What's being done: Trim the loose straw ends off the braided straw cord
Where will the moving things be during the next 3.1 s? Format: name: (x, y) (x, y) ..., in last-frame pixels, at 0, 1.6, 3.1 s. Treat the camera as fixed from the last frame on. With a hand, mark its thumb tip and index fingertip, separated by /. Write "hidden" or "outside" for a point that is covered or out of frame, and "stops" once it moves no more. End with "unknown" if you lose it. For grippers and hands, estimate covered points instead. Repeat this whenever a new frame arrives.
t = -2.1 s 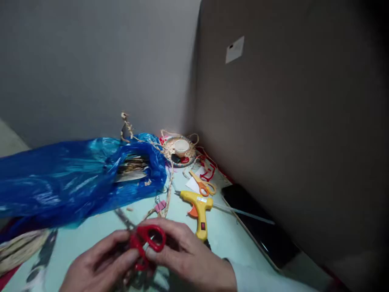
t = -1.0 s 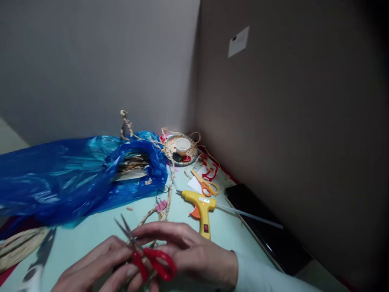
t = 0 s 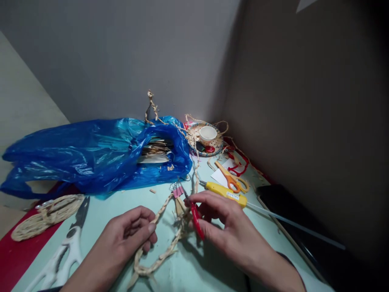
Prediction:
small red-handled scissors: (194, 214) (188, 245) (180, 241)
braided straw cord: (167, 227) (157, 219) (162, 218)
left hand: (161, 220)/(158, 229) (159, 234)/(166, 225) (163, 233)/(170, 237)
right hand: (193, 220)/(184, 205) (199, 248)/(183, 220) (191, 242)/(188, 248)

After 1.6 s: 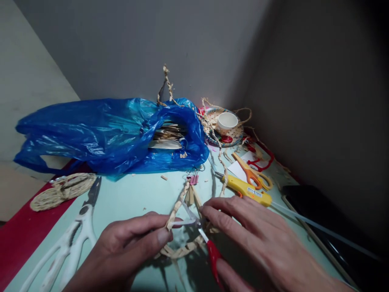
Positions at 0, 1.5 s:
small red-handled scissors: (208, 243) (199, 237)
left hand: (177, 228)/(182, 218) (180, 226)/(187, 231)
right hand: (220, 248)/(203, 214) (214, 243)/(206, 245)

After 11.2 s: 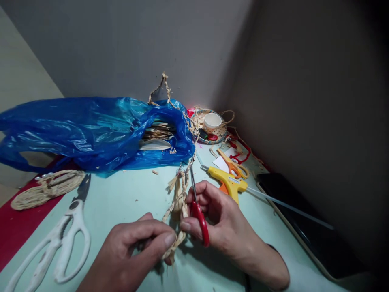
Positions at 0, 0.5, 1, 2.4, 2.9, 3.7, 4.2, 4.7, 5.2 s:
small red-handled scissors: (198, 210) (200, 209) (206, 203) (180, 230) (180, 233) (195, 225) (180, 233) (177, 236) (179, 241)
braided straw cord: (179, 213) (182, 214) (186, 211) hidden hidden (158, 206) (173, 207) (167, 208) (167, 208)
left hand: (174, 233)/(176, 258) (173, 223)/(168, 238) (170, 240)/(180, 221) unknown
right hand: (174, 237)/(190, 203) (177, 235)/(192, 203) (184, 227)/(199, 197) (199, 230)/(181, 219) (203, 240)/(182, 221) (192, 232)/(190, 224) (188, 244)/(186, 236) (183, 246)/(183, 241) (178, 257)/(186, 245)

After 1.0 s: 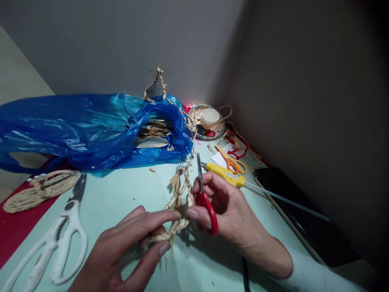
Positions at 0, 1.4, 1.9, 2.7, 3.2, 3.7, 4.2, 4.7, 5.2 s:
small red-handled scissors: (204, 200) (178, 228) (178, 231) (193, 223) (178, 231) (175, 234) (177, 239) (178, 241) (193, 230)
braided straw cord: (184, 209) hidden hidden (155, 205) (171, 205) (165, 207) (164, 206) (163, 209) (151, 204)
right hand: (182, 226)/(196, 195) (196, 228)/(179, 217) (200, 238)/(180, 220) (190, 230)/(188, 222) (186, 242)/(185, 234) (181, 244)/(181, 238) (176, 255)/(184, 242) (173, 259)/(187, 250) (181, 241)/(194, 237)

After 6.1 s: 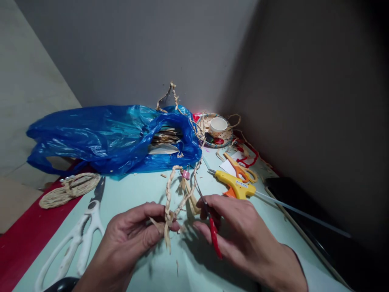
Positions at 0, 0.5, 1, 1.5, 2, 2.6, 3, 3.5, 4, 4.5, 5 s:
small red-handled scissors: (211, 222) (200, 239) (196, 224) (199, 224) (201, 223) (203, 213) (204, 206) (195, 206) (188, 219) (186, 208) (184, 213)
braided straw cord: (169, 208) (171, 207) (171, 208) (175, 208) (178, 207) (182, 196) (162, 192) (152, 185) (180, 197) (180, 196) (179, 199)
left hand: (173, 222)/(171, 218) (176, 222)/(172, 217) (181, 222)/(167, 224) (187, 228)/(173, 223) (190, 229)/(178, 227) (192, 214)/(181, 206) (162, 207)/(158, 198) (154, 189)/(147, 188) (172, 206)/(172, 213) (174, 208)/(176, 212) (176, 212)/(177, 212)
right hand: (198, 226)/(201, 220) (196, 242)/(198, 239) (216, 221)/(201, 209) (224, 226)/(204, 209) (224, 220)/(206, 203) (225, 214)/(209, 198) (192, 206)/(206, 214) (190, 212)/(191, 210) (191, 226)/(195, 222) (196, 209)/(197, 211) (194, 208)/(199, 218)

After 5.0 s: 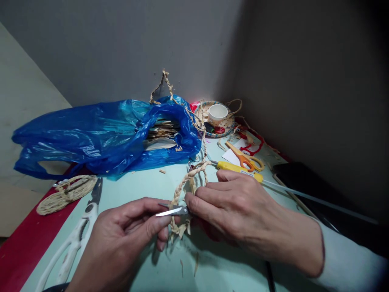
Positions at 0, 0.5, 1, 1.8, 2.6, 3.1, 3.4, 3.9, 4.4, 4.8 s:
small red-handled scissors: (184, 211) (186, 210) (186, 210) (186, 210) (188, 212) (188, 211) (188, 214) (209, 203) (202, 225) (204, 227)
braided straw cord: (177, 197) (178, 197) (176, 195) (178, 197) (177, 199) (174, 199) (179, 202) (167, 197) (146, 187) (144, 188)
left hand: (174, 212)/(175, 212) (175, 211)/(173, 209) (178, 211)/(175, 210) (178, 214)/(174, 211) (180, 213)/(174, 210) (179, 217)/(174, 209) (184, 217)/(180, 213) (172, 203)/(172, 202) (152, 188)/(150, 182) (146, 182)/(155, 185)
right hand: (194, 206)/(201, 216) (196, 208)/(202, 214) (196, 206)/(203, 215) (197, 209)/(205, 219) (197, 209)/(206, 218) (199, 207)/(205, 217) (200, 211)/(209, 224) (197, 207)/(199, 201) (196, 226)/(204, 233) (190, 230)/(204, 239)

